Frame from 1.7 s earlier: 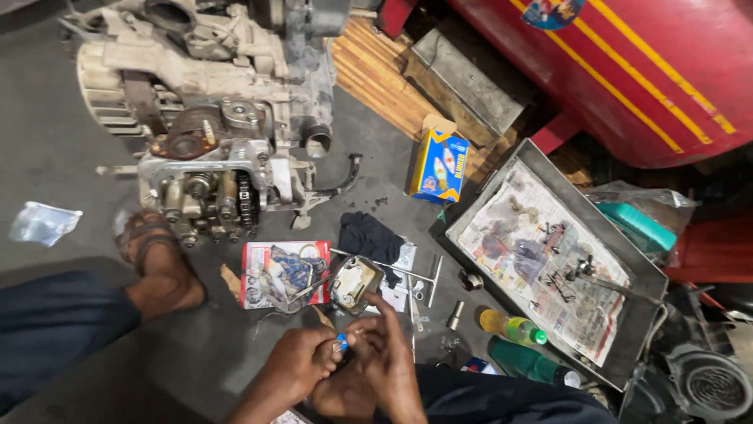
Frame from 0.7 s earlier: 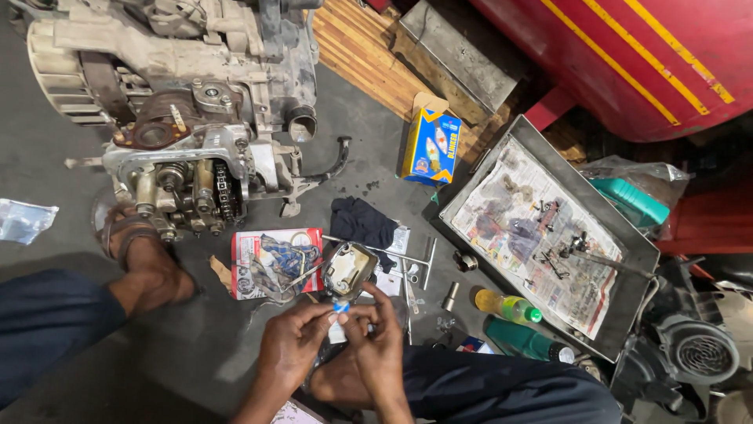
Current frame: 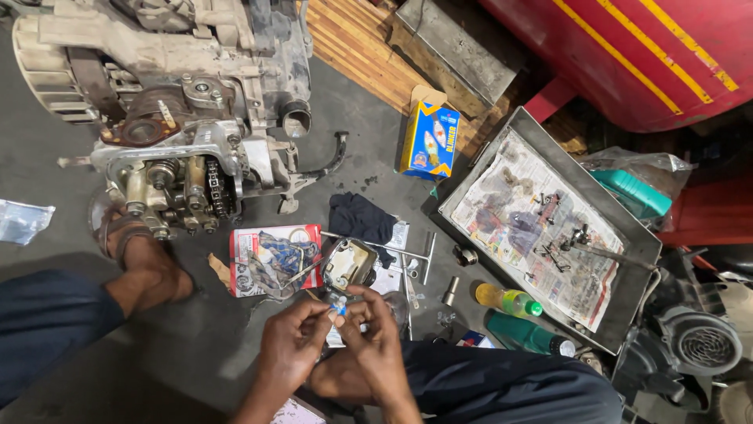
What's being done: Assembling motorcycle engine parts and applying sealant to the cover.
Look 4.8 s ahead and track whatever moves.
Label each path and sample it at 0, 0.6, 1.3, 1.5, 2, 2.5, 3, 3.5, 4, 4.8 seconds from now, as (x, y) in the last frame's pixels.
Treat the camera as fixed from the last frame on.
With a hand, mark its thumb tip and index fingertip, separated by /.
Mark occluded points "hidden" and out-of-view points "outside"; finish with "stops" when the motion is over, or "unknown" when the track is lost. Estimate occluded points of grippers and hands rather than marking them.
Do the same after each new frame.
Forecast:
small blue and white sealant tube: (338, 312) (337, 323) (340, 317) (346, 320) (335, 306) (334, 310) (354, 302) (351, 242) hidden hidden
metal engine valve cover: (348, 265) (348, 265) (348, 265) (348, 265) (348, 265) (348, 265) (348, 265) (348, 265) (349, 264) (325, 290)
left hand: (331, 315)/(330, 312) (338, 320)/(337, 325) (337, 320)/(337, 312) (342, 325)/(341, 316) (332, 311)/(330, 303) (331, 314)/(329, 307) (354, 307)/(350, 300) (362, 245)/(340, 238) (348, 226)/(340, 243) (303, 250)/(327, 262)
right hand: (336, 321)/(350, 288) (338, 330)/(339, 302) (377, 294)/(380, 263) (366, 294)/(374, 260) (349, 306)/(361, 267) (347, 309)/(378, 260) (371, 296)/(390, 259) (477, 237)/(504, 231) (418, 247)/(422, 248) (471, 249)/(428, 229)

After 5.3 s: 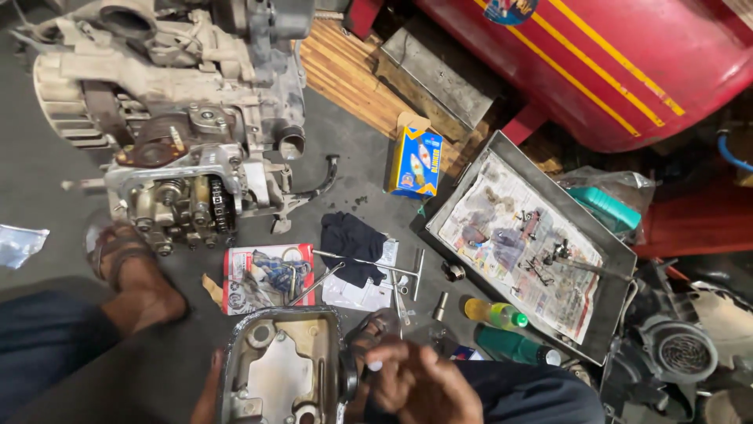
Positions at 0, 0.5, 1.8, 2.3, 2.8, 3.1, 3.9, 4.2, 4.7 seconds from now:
metal engine valve cover: (286, 369) hidden (296, 383) (294, 383) (291, 379) (289, 375) (290, 352) (283, 348) (286, 344)
right hand: (441, 348)/(383, 342) (418, 394)/(361, 378) (411, 394)/(368, 372) (393, 388)/(362, 373) (389, 398)/(364, 365) (389, 395)/(364, 360) (375, 394)/(356, 332) (369, 390)/(350, 337) (404, 367)/(363, 326)

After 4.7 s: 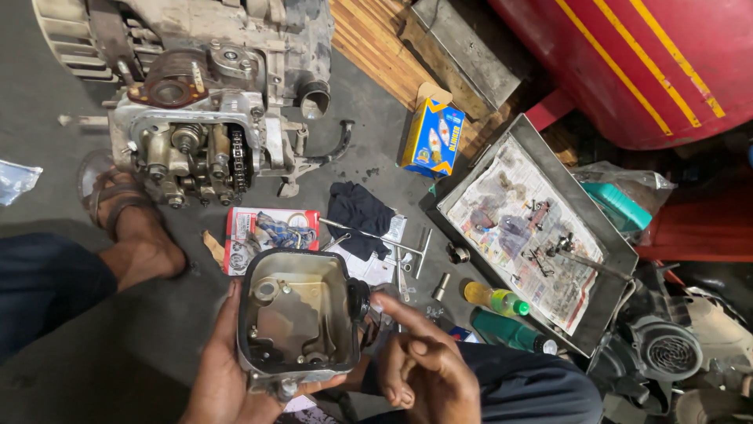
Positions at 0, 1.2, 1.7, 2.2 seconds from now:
right hand: (424, 347)/(380, 303) (377, 364)/(369, 310) (384, 356)/(372, 334) (385, 361)/(371, 330)

